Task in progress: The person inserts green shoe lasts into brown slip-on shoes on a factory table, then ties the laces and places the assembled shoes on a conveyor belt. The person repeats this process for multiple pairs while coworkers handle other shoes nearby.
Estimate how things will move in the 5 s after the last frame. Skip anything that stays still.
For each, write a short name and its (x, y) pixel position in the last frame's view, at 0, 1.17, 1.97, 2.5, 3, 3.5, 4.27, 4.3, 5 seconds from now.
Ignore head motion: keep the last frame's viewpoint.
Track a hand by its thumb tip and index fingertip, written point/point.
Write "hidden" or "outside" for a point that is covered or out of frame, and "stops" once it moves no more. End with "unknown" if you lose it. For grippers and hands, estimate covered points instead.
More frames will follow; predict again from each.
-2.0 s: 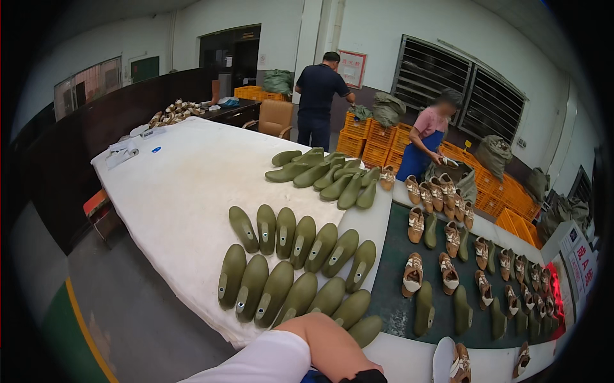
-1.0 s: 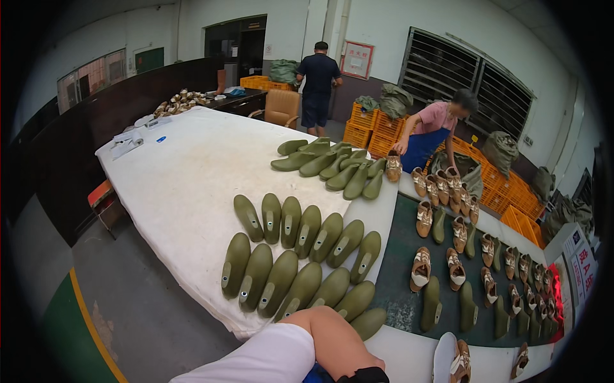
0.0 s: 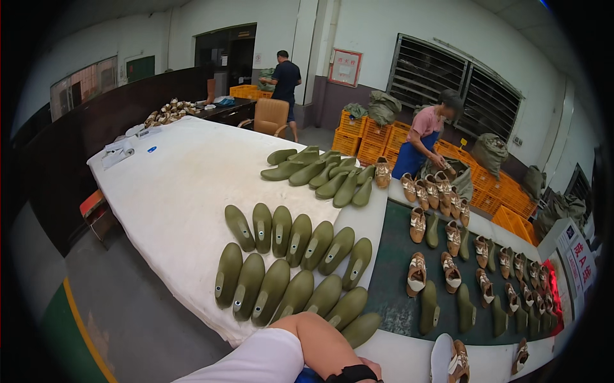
brown sneaker with white stripes: (449, 360) (453, 360) (393, 302) (382, 314) (377, 321) (375, 328) (386, 349) stops
brown sneaker with white stripes: hidden (455, 364) (455, 364) (455, 364) (455, 364) (455, 364) (456, 361) (455, 362) (357, 299)
left hand: outside (302, 333)/(313, 323) (366, 332)/(371, 304) (347, 336)/(353, 299) (356, 330)/(361, 321) (352, 331)/(361, 312) (328, 336)/(340, 326) (329, 336)/(340, 326) (337, 329)/(336, 291)
right hand: (358, 365)/(356, 359) (431, 381)/(450, 378) (348, 349)/(351, 343) (369, 342)/(378, 326) (367, 344)/(369, 328) (365, 351)/(361, 348) (443, 379)/(449, 373) (446, 382)/(451, 377) (320, 342)/(334, 326)

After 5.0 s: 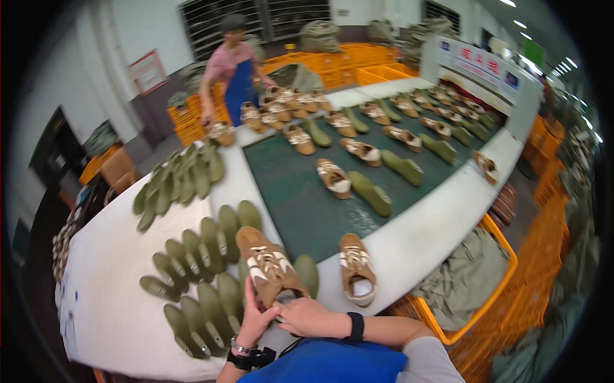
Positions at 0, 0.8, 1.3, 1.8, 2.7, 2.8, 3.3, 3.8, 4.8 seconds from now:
brown sneaker with white stripes: (270, 268) (281, 284) (281, 282) (287, 286) (272, 292) (281, 289) (392, 240) (383, 231) (383, 231)
brown sneaker with white stripes: hidden hidden hidden hidden (210, 256) (210, 256) (210, 256) (210, 256) (246, 162)
left hand: (279, 308)/(248, 275) (279, 302)/(272, 293) (274, 305)/(270, 298) (270, 307)/(273, 293) (268, 297)/(271, 296) (279, 299)/(277, 287) (216, 277)/(200, 266) (219, 290)/(199, 278) (215, 300)/(201, 287)
right hand: (281, 328)/(277, 306) (296, 299)/(285, 289) (300, 303)/(284, 296) (303, 308)/(295, 308) (300, 334)/(295, 321) (308, 327)/(304, 314) (391, 254)/(395, 250) (295, 195)/(293, 188) (268, 193)/(273, 190)

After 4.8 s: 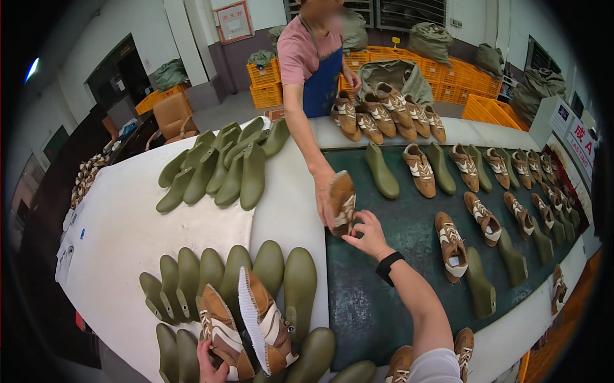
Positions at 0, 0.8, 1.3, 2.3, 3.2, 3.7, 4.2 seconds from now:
brown sneaker with white stripes: (224, 332) (227, 326) (240, 343) outside outside outside outside
brown sneaker with white stripes: (266, 321) (266, 321) (253, 336) outside (396, 377) outside outside
brown sneaker with white stripes: (341, 203) (316, 281) (260, 361) outside (450, 376) (458, 367) (458, 367)
left hand: (223, 359)/(209, 340) (229, 350)/(213, 333) (253, 339)/(260, 325) outside/(345, 381) outside outside outside
right hand: (346, 239)/(355, 236) (322, 273)/(335, 252) (260, 318)/(262, 309) outside/(478, 369) outside/(464, 377) outside outside

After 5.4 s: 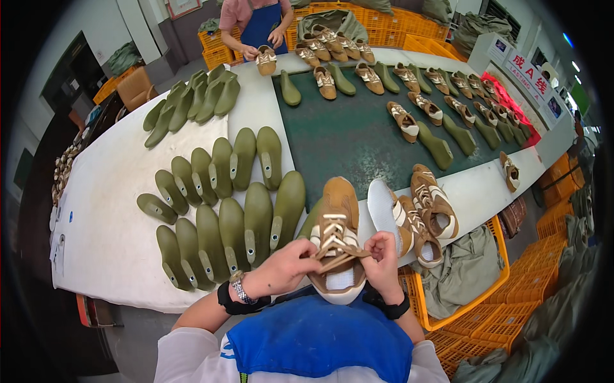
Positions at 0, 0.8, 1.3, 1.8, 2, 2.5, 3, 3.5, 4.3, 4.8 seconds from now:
brown sneaker with white stripes: (337, 237) (218, 234) (263, 211) (262, 199) (273, 178) (318, 183) (354, 125) (348, 117) (354, 121) (354, 121)
green shoe last: (312, 220) (322, 222) (366, 186) (379, 145) (378, 139) (389, 136) stops
green shoe last: (287, 210) (287, 210) (287, 210) (287, 210) (287, 210) (283, 207) (279, 205) (278, 204) (319, 175) (336, 160)
left hand: (309, 271)/(319, 270) (199, 245)/(189, 233) (238, 226)/(229, 210) (231, 225)/(222, 216) (236, 211)/(227, 202) (274, 195)/(270, 178) (273, 232)/(265, 209) (277, 234)/(266, 214) (251, 260)/(250, 246) (242, 257)/(240, 243)
right hand: (360, 251)/(370, 236) (299, 267)/(307, 259) (393, 180)/(394, 184) (389, 163)/(387, 165) (388, 161)/(388, 163) (295, 239)/(284, 223) (353, 143)/(359, 136) (354, 146)/(350, 138) (322, 178)/(325, 168) (357, 184)/(361, 172)

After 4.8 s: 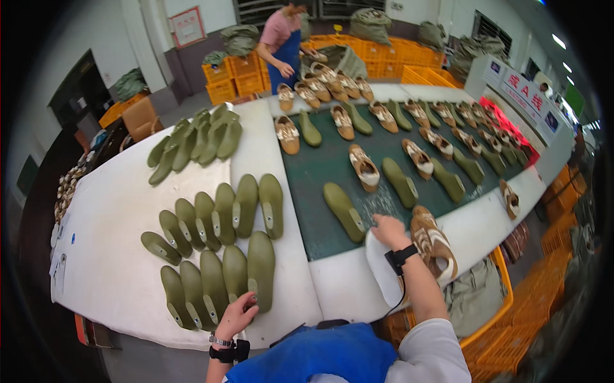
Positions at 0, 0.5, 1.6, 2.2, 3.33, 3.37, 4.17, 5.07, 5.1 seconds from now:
brown sneaker with white stripes: (386, 268) (369, 275) (353, 299) (327, 299) (320, 254) (322, 246) (318, 173) stops
green shoe last: (260, 270) (260, 270) (260, 270) (260, 270) (260, 270) (260, 270) (272, 273) (301, 274) (303, 273)
green shoe last: (236, 277) (236, 277) (236, 277) (236, 277) (236, 277) (236, 277) (236, 277) (274, 276) (277, 276)
green shoe last: (214, 285) (214, 285) (214, 285) (214, 285) (214, 285) (214, 285) (214, 285) (253, 288) (257, 287)
left hand: (256, 309)/(253, 294) (311, 301)/(311, 281) (313, 295)/(313, 281) (310, 296)/(304, 274) (289, 287)/(286, 270) (282, 288)/(279, 270) (277, 302)/(270, 283) (262, 302)/(245, 283) (268, 303)/(251, 283)
right hand: (371, 231)/(375, 218) (357, 281)/(369, 258) (331, 296)/(327, 280) (340, 310)/(330, 309) (329, 279)/(331, 264) (330, 266)/(332, 252) (275, 287)/(269, 273) (298, 287)/(297, 274) (300, 287)/(300, 274)

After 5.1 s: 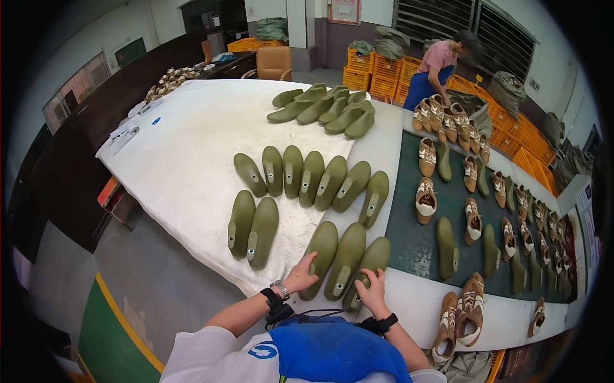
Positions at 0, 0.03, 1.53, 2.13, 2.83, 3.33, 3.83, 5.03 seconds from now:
brown sneaker with white stripes: (446, 327) (446, 327) (446, 327) (446, 327) (446, 327) (446, 327) (446, 327) (405, 286)
green shoe last: (368, 272) (371, 272) (385, 276) (384, 276) (382, 274) stops
green shoe last: (346, 260) (349, 262) (365, 255) stops
green shoe last: (319, 259) (322, 261) (339, 251) stops
green shoe last: (241, 223) (241, 223) (241, 223) (241, 223) (241, 223) (241, 223) (288, 241) (295, 228)
green shoe last: (374, 199) (374, 199) (376, 201) (379, 209) (388, 213) (399, 209) (394, 211) (400, 219)
green shoe last: (351, 186) (351, 186) (351, 187) (356, 192) (370, 195) stops
green shoe last: (331, 183) (331, 183) (331, 183) (334, 187) (351, 187) stops
green shoe last: (311, 178) (311, 178) (311, 178) (315, 180) (334, 177) stops
green shoe last: (293, 171) (293, 171) (293, 171) (299, 171) (320, 166) stops
green shoe last: (272, 170) (272, 170) (273, 170) (281, 168) (303, 162) stops
green shoe last: (249, 174) (249, 174) (250, 173) (264, 170) (284, 173) stops
left hand: (316, 276)/(313, 251) (321, 279)/(318, 254) (259, 188)/(247, 181) (265, 186)/(259, 173) (284, 191)/(278, 176) (290, 193)/(285, 179) (285, 249)/(285, 236) (326, 257)/(334, 240)
right hand: (356, 282)/(363, 271) (358, 283)/(365, 272) (374, 289)/(384, 279) (370, 293)/(380, 283) (365, 291)/(375, 281) (382, 223)/(394, 215) (390, 239)/(388, 237) (395, 299)/(397, 301)

